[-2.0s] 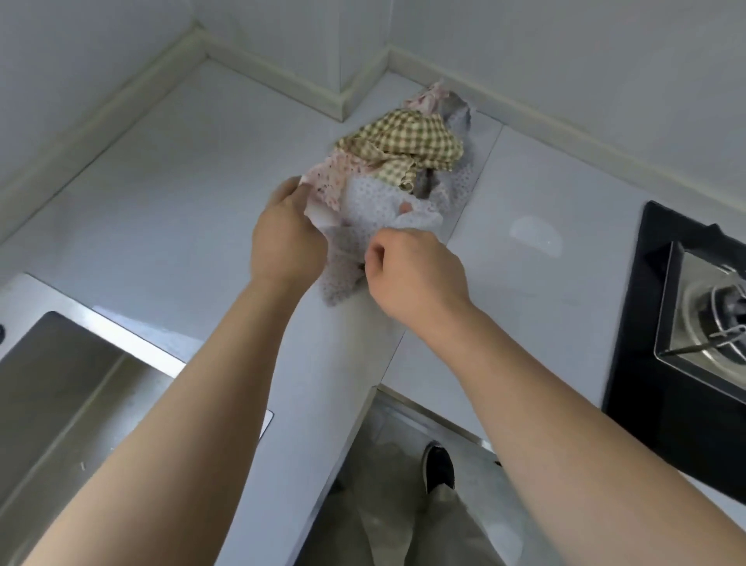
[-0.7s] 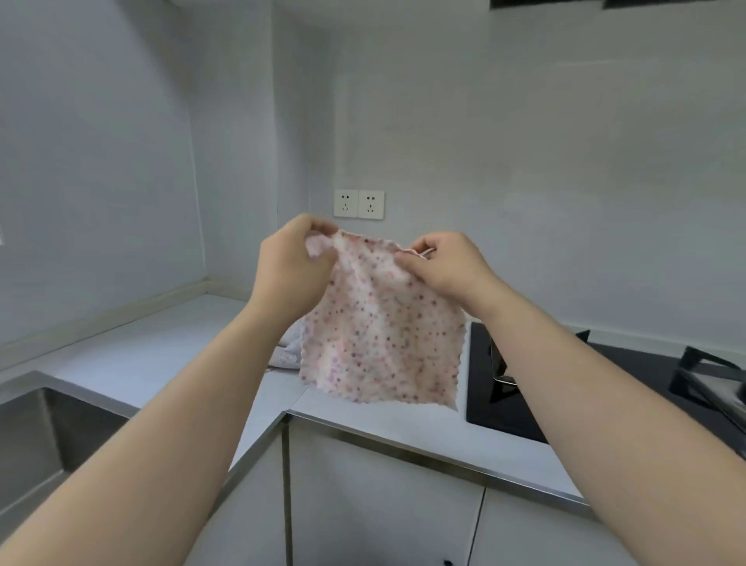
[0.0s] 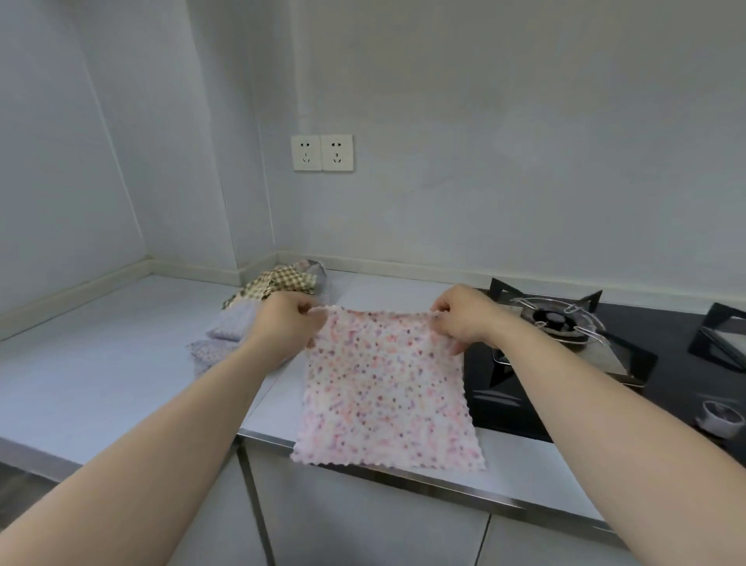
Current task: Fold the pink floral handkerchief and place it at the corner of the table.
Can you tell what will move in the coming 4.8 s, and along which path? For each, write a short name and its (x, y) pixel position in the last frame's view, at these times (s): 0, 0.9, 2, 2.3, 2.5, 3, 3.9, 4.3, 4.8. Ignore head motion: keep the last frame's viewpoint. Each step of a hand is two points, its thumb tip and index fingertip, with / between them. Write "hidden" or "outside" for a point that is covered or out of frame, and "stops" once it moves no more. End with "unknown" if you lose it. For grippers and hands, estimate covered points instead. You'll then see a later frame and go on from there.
pink floral handkerchief: (386, 387) (389, 385) (390, 387) (397, 390) (391, 385) (381, 383) (394, 377) (398, 382) (411, 381)
left hand: (319, 311)/(321, 321) (328, 401)/(331, 398) (346, 404)/(321, 412) (380, 372)/(387, 364) (386, 375)/(382, 354) (370, 371)/(363, 347) (404, 387)/(381, 339) (443, 420)/(397, 352) (453, 425)/(426, 348)
right hand: (437, 327)/(431, 325) (451, 408)/(451, 402) (435, 388)/(451, 412) (412, 371)/(415, 382) (394, 377)/(394, 367) (392, 372)/(413, 353) (432, 363)/(438, 367) (437, 344)/(442, 324) (427, 342)/(430, 317)

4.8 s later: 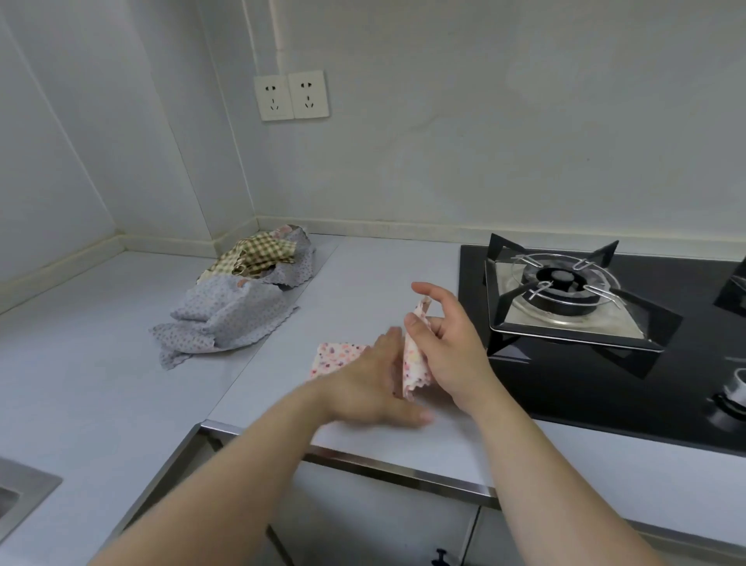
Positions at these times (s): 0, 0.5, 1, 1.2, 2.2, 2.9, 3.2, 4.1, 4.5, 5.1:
pink floral handkerchief: (390, 362) (364, 377) (348, 371) (348, 375) (347, 372) (246, 299) (264, 301) (305, 315) (313, 314) outside
left hand: (437, 410)/(411, 321) (367, 314)/(361, 334) (325, 352)/(343, 344) (325, 358)/(340, 347) (327, 324)/(328, 329) (234, 236)/(236, 224) (233, 236)/(235, 225) (269, 257)/(267, 250) (275, 261)/(274, 259) outside
right hand: (407, 317)/(410, 287) (402, 313)/(404, 284) (373, 351)/(376, 323) (369, 358)/(373, 326) (378, 341)/(380, 333) (258, 299)/(264, 297) (281, 263)/(293, 294) (342, 275)/(323, 302) (355, 269)/(349, 290) outside

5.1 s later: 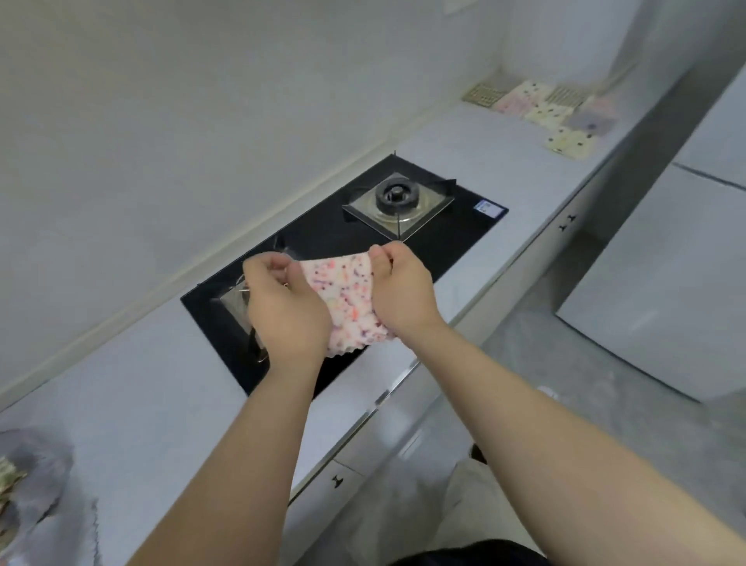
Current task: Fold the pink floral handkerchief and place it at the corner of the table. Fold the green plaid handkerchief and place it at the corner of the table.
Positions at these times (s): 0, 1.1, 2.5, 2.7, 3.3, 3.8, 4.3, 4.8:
pink floral handkerchief: (346, 302) (544, 147) (524, 133) (525, 127) (531, 129) (531, 129) hidden hidden
left hand: (288, 264)/(285, 260) (529, 137)/(534, 126) (512, 134)/(522, 129) (518, 130)/(522, 123) (527, 145)/(525, 146) (532, 219)/(527, 216) (405, 355)/(399, 344) (170, 485)/(167, 473)
right hand: (378, 242)/(372, 259) (571, 129)/(572, 121) (538, 134)/(536, 130) (536, 128)/(537, 128) (546, 133)/(551, 127) (535, 190)/(528, 202) (402, 306)/(407, 318) (206, 388)/(206, 404)

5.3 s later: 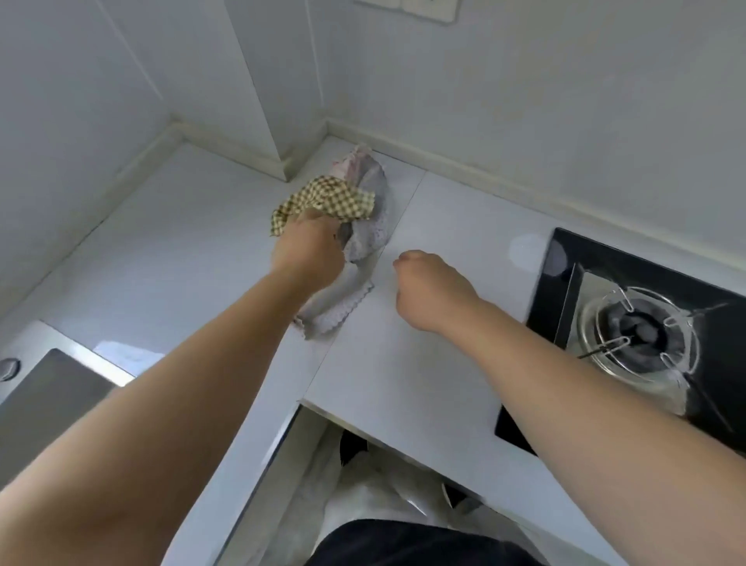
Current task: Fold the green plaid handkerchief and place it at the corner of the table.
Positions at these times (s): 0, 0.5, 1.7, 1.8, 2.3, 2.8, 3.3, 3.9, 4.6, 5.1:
green plaid handkerchief: (325, 200) (323, 199) (479, 322) (476, 322) (481, 332) (461, 313) (428, 327) (413, 370) (417, 332) (434, 309)
left hand: (327, 241)/(335, 232) (331, 219)/(336, 204) (476, 347)/(504, 324) (490, 363)/(536, 319) (503, 359)/(517, 374) (477, 298)/(465, 294) (386, 369)/(393, 361) (366, 352)/(364, 354) (367, 328)/(370, 323) (369, 322)/(380, 311)
right hand: (415, 292)/(407, 289) (416, 281)/(412, 279) (559, 299)/(563, 302) (568, 302)/(581, 309) (604, 318)/(607, 320) (637, 309)/(647, 307) (529, 398)/(528, 401) (478, 367)/(471, 364) (474, 344)/(478, 340) (479, 357)/(484, 351)

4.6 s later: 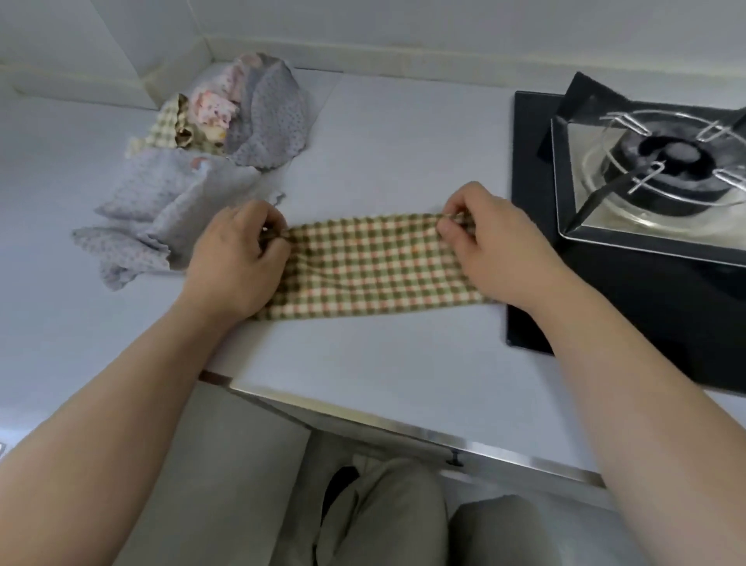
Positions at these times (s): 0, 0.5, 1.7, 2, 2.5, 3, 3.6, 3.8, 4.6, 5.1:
green plaid handkerchief: (371, 266) (371, 250) (380, 273) (376, 210) (374, 263) (375, 278) (375, 261) (373, 263) (368, 271) (353, 277)
left hand: (276, 239)/(279, 232) (265, 209)/(279, 189) (276, 228)/(281, 229) (266, 200)/(269, 188) (276, 280)/(287, 272) (354, 244)/(353, 207) (334, 260)/(289, 215) (295, 234)/(297, 218) (278, 217)/(268, 207) (273, 196)/(308, 203)
right hand: (442, 222)/(446, 218) (452, 227)/(457, 218) (495, 242)/(484, 230) (490, 216)/(486, 192) (472, 283)/(462, 287) (386, 242)/(384, 217) (431, 243)/(442, 215) (454, 241)/(446, 212) (438, 233)/(440, 214) (457, 266)/(423, 247)

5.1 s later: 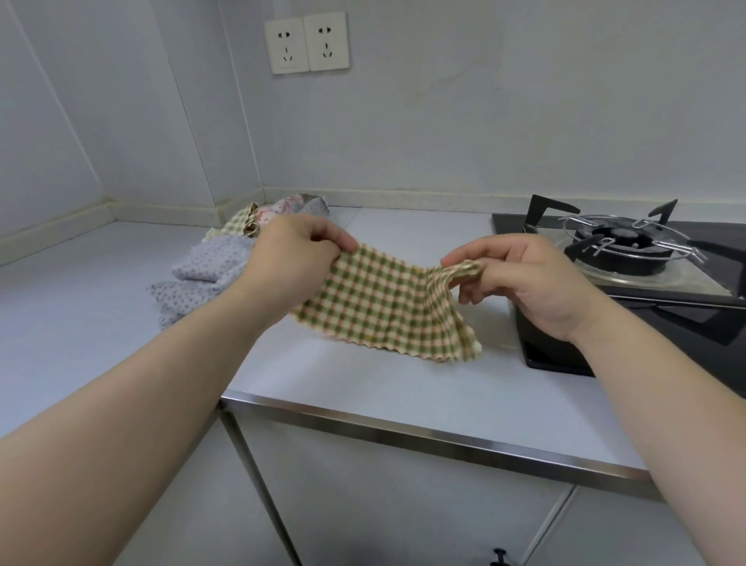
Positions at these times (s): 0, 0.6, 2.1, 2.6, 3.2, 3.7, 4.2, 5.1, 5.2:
green plaid handkerchief: (388, 303) (432, 324) (415, 286) (399, 295) (416, 287) (397, 284) (385, 275) (387, 292) (392, 292)
left hand: (328, 243)/(355, 246) (446, 275)/(434, 271) (361, 230)/(374, 216) (357, 232)/(373, 220) (364, 234)/(374, 218) (376, 250)/(378, 241) (360, 228)/(352, 234) (362, 251)/(359, 263) (365, 252)/(362, 262)
right hand: (473, 288)/(445, 270) (436, 284)/(434, 281) (444, 260)/(462, 273) (429, 290)/(449, 294) (447, 246)/(467, 262) (445, 254)/(455, 269) (441, 255)/(454, 238) (410, 309)/(416, 271) (418, 311)/(420, 272)

